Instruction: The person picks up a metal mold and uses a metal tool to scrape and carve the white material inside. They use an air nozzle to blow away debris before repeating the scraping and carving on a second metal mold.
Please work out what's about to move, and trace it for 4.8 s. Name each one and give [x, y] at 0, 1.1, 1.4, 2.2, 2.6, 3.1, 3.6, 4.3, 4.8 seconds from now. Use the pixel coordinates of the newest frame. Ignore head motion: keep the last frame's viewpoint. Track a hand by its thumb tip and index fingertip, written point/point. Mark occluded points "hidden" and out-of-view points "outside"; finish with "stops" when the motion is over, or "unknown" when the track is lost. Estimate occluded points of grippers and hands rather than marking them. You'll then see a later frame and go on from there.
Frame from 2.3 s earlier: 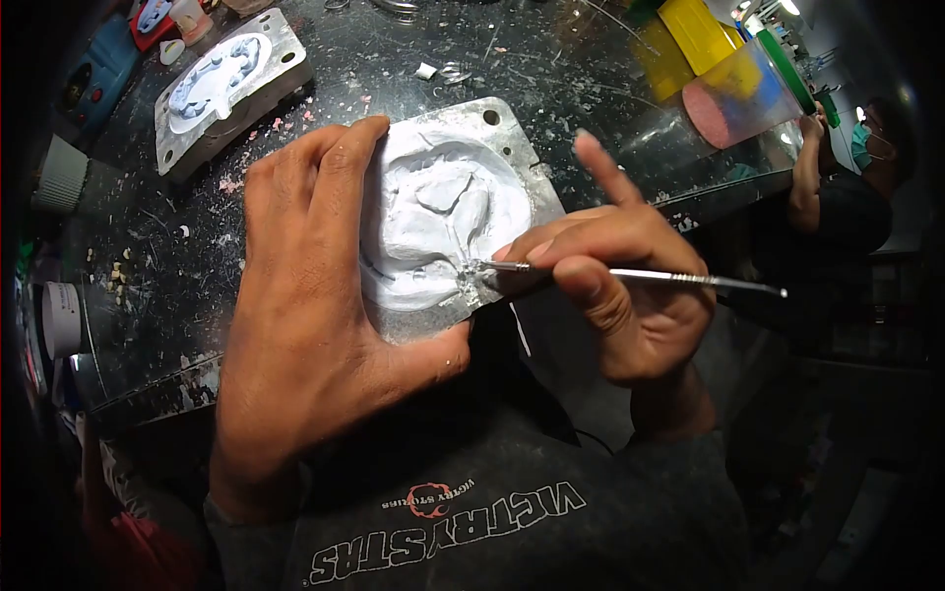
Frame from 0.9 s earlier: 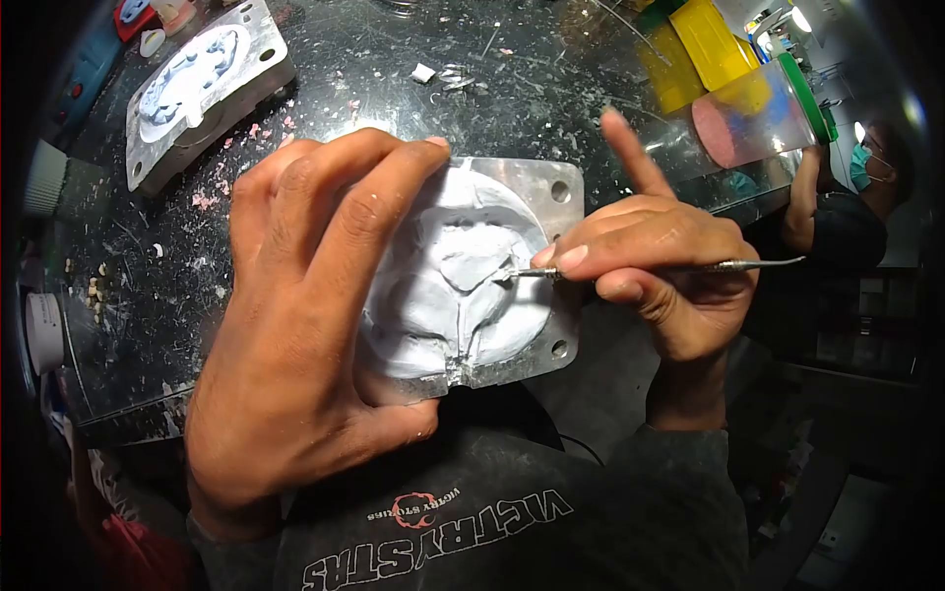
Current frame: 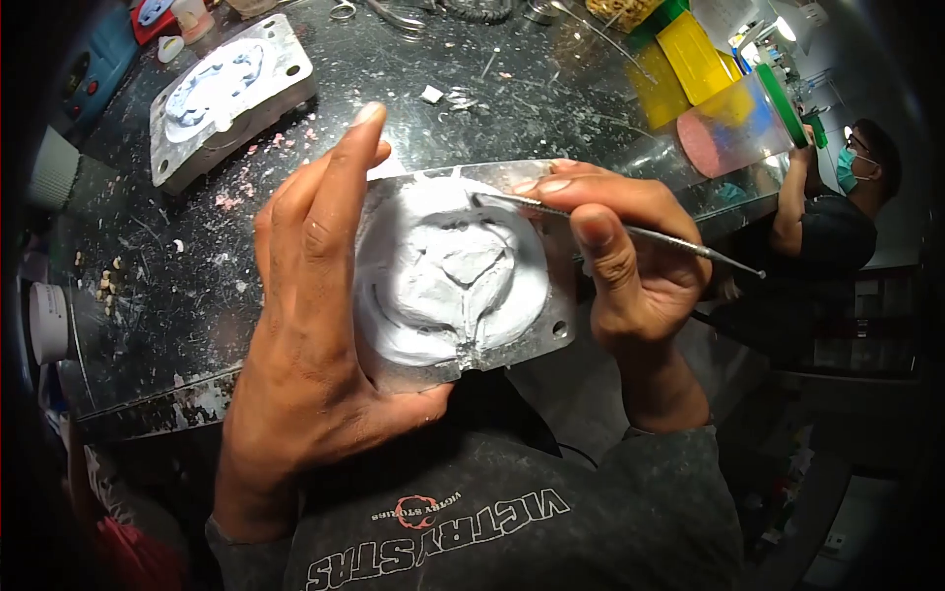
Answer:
thin metal carving tool: [620, 228] [601, 125] [637, 127] [597, 249] [655, 242] [642, 244] [705, 229] [634, 162] [607, 236]
left hand: [439, 370]/[384, 124] [427, 373]/[394, 140] [432, 375]/[395, 142] [422, 356]/[378, 123] [420, 356]/[342, 133] [417, 349]/[317, 146] [421, 357]/[317, 139] [410, 354]/[329, 151] [464, 356]/[362, 124]
right hand: [566, 221]/[550, 186] [591, 108]/[546, 148] [620, 109]/[560, 123] [510, 196]/[499, 180] [591, 207]/[553, 168] [653, 239]/[642, 192] [702, 216]/[668, 203] [628, 186]/[630, 156] [716, 296]/[731, 278]

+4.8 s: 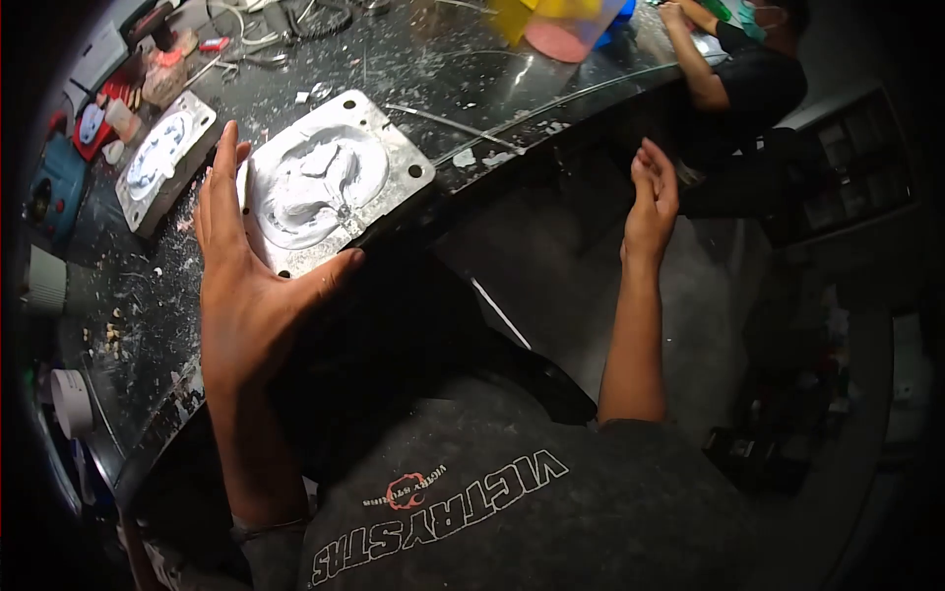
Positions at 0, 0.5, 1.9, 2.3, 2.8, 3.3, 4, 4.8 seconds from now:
metal mold with white plaster cavity: [325, 185] [331, 168] [336, 401] stops
metal air nozzle gun: hidden [562, 166] [453, 438] [425, 439] [409, 428] [391, 440] [378, 448] [381, 448]
left hand: [355, 252]/[234, 120] [279, 143]/[266, 159] [285, 405]/[306, 387] [281, 401]/[316, 376] [275, 399]/[308, 370] [277, 400]/[314, 372] stops
right hand: [634, 159]/[642, 138] [547, 176]/[549, 161] [464, 443]/[426, 422] [435, 450]/[413, 424] [417, 442]/[390, 417] [395, 452]/[378, 425] [389, 460]/[372, 435] [389, 462]/[374, 434]

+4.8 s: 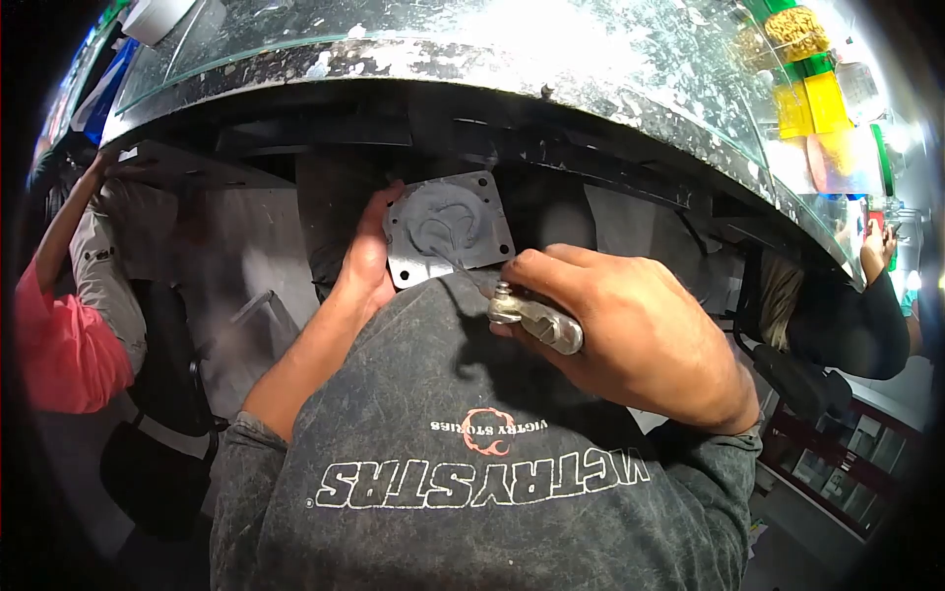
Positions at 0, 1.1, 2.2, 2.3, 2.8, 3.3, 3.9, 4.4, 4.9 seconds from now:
metal air nozzle gun: [524, 312] [549, 242] [608, 272] [610, 258] [569, 247] [545, 293] [549, 283] [599, 256] [609, 291]
left hand: [393, 179]/[452, 192] [415, 183]/[445, 188] [391, 175]/[447, 186] [391, 176]/[448, 184] [393, 171]/[451, 185] [404, 168]/[449, 185] [413, 169]/[446, 187] [398, 174]/[442, 190] unknown
right hand: [517, 333]/[530, 292] [540, 262]/[563, 232] [587, 288]/[612, 264] [587, 283]/[613, 256] [550, 264]/[575, 228] [531, 313]/[548, 278] [532, 306]/[544, 269] [579, 264]/[595, 238] [592, 317]/[611, 292]

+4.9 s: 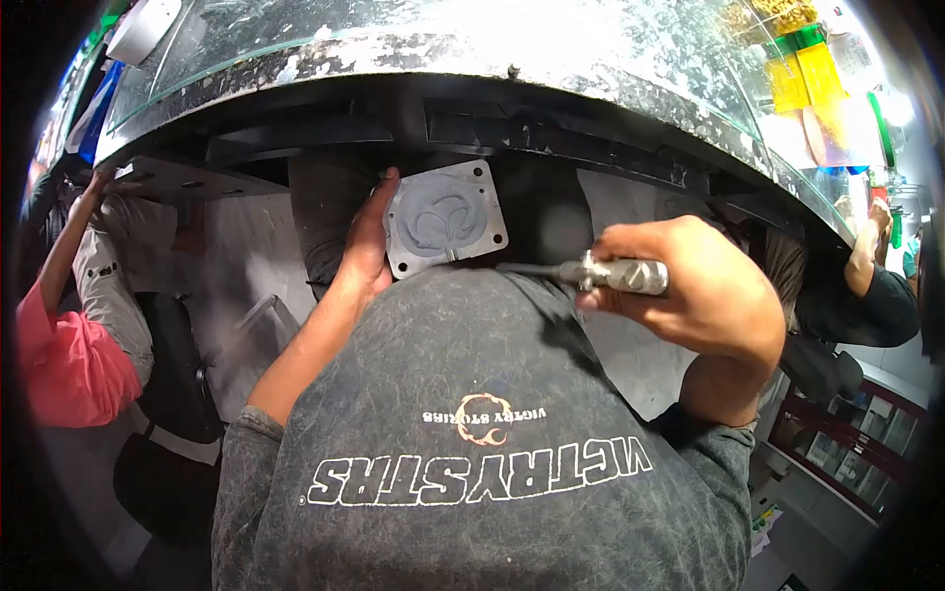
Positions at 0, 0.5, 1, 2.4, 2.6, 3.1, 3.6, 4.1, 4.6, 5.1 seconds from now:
metal mold with white plaster cavity: [441, 217] [442, 216] [378, 251] [237, 199] outside outside outside outside outside outside
metal mold with bluish teeth cast: hidden hidden hidden outside outside outside outside outside outside [575, 2]
thin metal carving tool: hidden hidden hidden [751, 116] [751, 116] [751, 116] [751, 116] [751, 116] [757, 130] [745, 137]
metal air nozzle gun: [605, 273] [572, 276] [611, 249] [687, 251] [719, 261] [731, 271] [711, 230] [683, 232] [709, 211] [709, 211]
right hand: [589, 301]/[607, 274] [549, 305]/[562, 262] [588, 285]/[577, 226] [679, 285]/[662, 242] [707, 273]/[696, 236] [739, 267]/[736, 253] [722, 232]/[713, 210] [668, 226]/[704, 227] [770, 146]/[777, 135] [771, 152]/[774, 148]

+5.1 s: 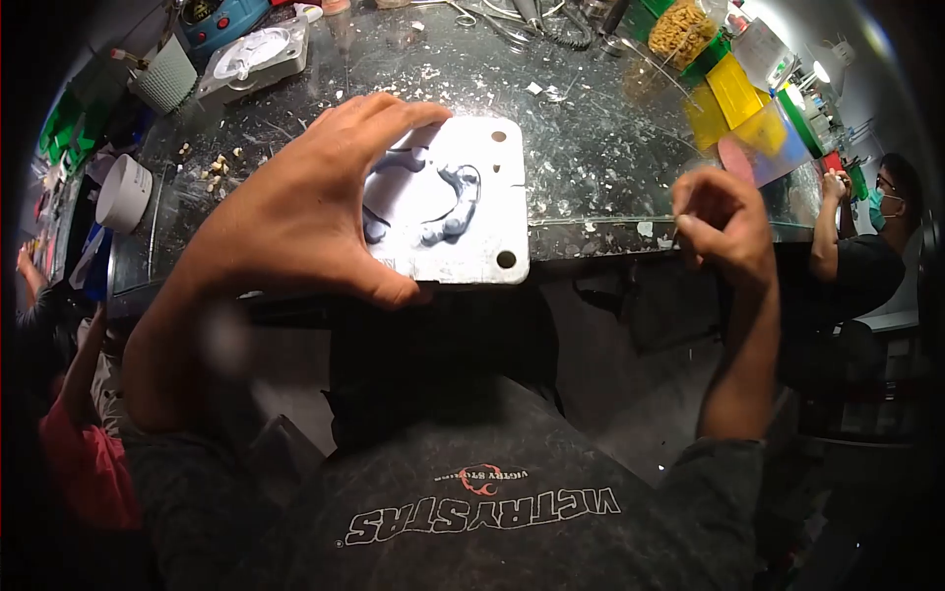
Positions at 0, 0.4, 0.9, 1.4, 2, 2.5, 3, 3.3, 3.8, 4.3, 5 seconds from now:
metal mold with bluish teeth cast: [436, 199] [443, 211] [463, 181] stops
thin metal carving tool: [626, 239] [585, 282] [583, 257] [558, 257] [538, 286] [587, 264] [585, 262] [604, 250] [557, 271] [565, 262] [568, 246]
left hand: [406, 293]/[438, 107] [410, 288]/[454, 129] [426, 249]/[448, 105] [426, 247]/[452, 107] [448, 249]/[449, 103] [433, 244]/[442, 102] [434, 248]/[446, 105] [434, 246]/[446, 107] [453, 239]/[436, 102] [442, 236]/[436, 101] [435, 243]/[449, 102]
right hand: [659, 238]/[664, 229] [535, 274]/[531, 246] [523, 248]/[527, 220] [516, 260]/[503, 218] [492, 260]/[503, 239] [520, 233]/[527, 213] [514, 241]/[510, 212] [529, 225]/[529, 205] [516, 223]/[516, 195] [523, 213]/[525, 181] [524, 195]/[526, 167]

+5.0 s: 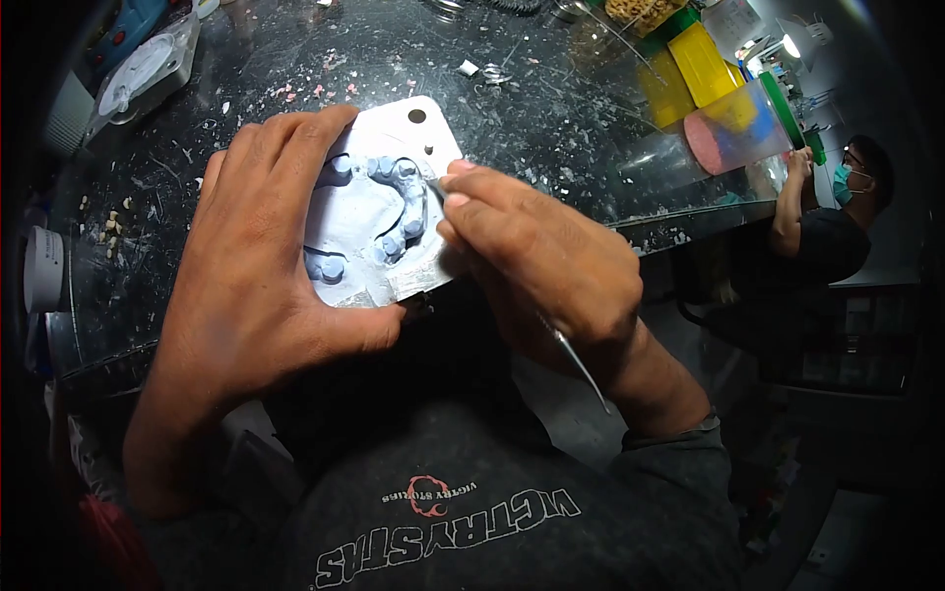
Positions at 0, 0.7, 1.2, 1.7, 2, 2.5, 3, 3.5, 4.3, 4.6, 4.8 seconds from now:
metal mold with bluish teeth cast: [375, 204] [378, 226] [378, 245] [392, 249] [405, 255] [411, 257] [411, 257] [411, 258] [414, 250] stops
thin metal carving tool: [520, 291] [555, 307] [545, 323] [568, 280] [564, 321] [578, 315] [565, 315] [567, 318] [584, 278] [580, 266] [583, 262]
left hand: [354, 298]/[351, 109] [351, 343]/[376, 121] [309, 348]/[400, 139] [280, 331]/[411, 140] [367, 374]/[430, 130] [397, 361]/[430, 144] [399, 357]/[426, 145] [394, 358]/[431, 145] [414, 348]/[425, 143] stops
right hand: [459, 234]/[460, 201] [472, 265]/[477, 240] [474, 277]/[475, 254] [523, 288]/[516, 244] [494, 303]/[523, 276] [510, 305]/[526, 282] [495, 305]/[513, 279] [499, 300]/[510, 276] [534, 267]/[524, 246] [536, 263]/[526, 238] [545, 266]/[535, 237]

